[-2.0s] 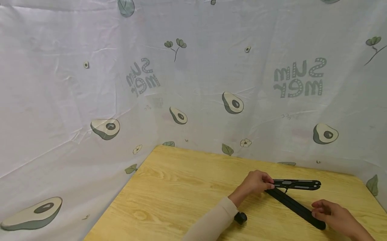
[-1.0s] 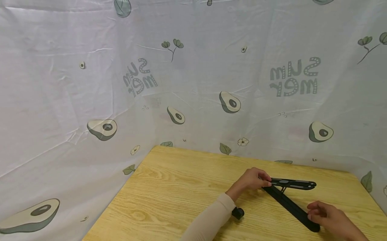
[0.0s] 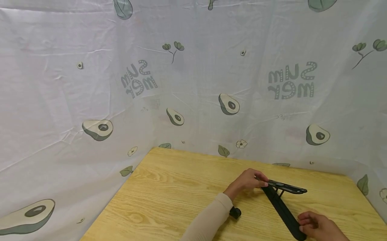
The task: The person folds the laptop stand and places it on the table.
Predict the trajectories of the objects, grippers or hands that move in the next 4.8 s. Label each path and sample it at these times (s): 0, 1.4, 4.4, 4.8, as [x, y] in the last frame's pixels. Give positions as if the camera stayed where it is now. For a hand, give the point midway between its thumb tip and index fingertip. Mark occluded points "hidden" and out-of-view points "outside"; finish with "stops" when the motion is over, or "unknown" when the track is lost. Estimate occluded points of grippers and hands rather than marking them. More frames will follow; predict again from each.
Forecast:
right hand: [293, 224] [288, 228] [281, 224] [284, 201]

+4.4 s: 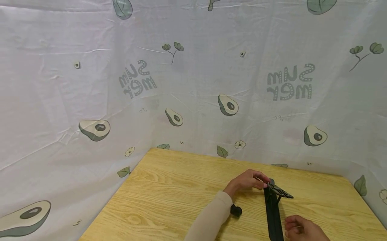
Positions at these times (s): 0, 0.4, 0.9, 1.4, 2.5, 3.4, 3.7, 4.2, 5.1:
left hand: [263, 183] [263, 184] [268, 188] [267, 188] [267, 188] [266, 189] [266, 189] [266, 192] [264, 195]
right hand: [279, 225] [282, 201] [277, 191] [273, 192] [275, 191] [276, 192] [276, 193] [275, 194] [273, 197]

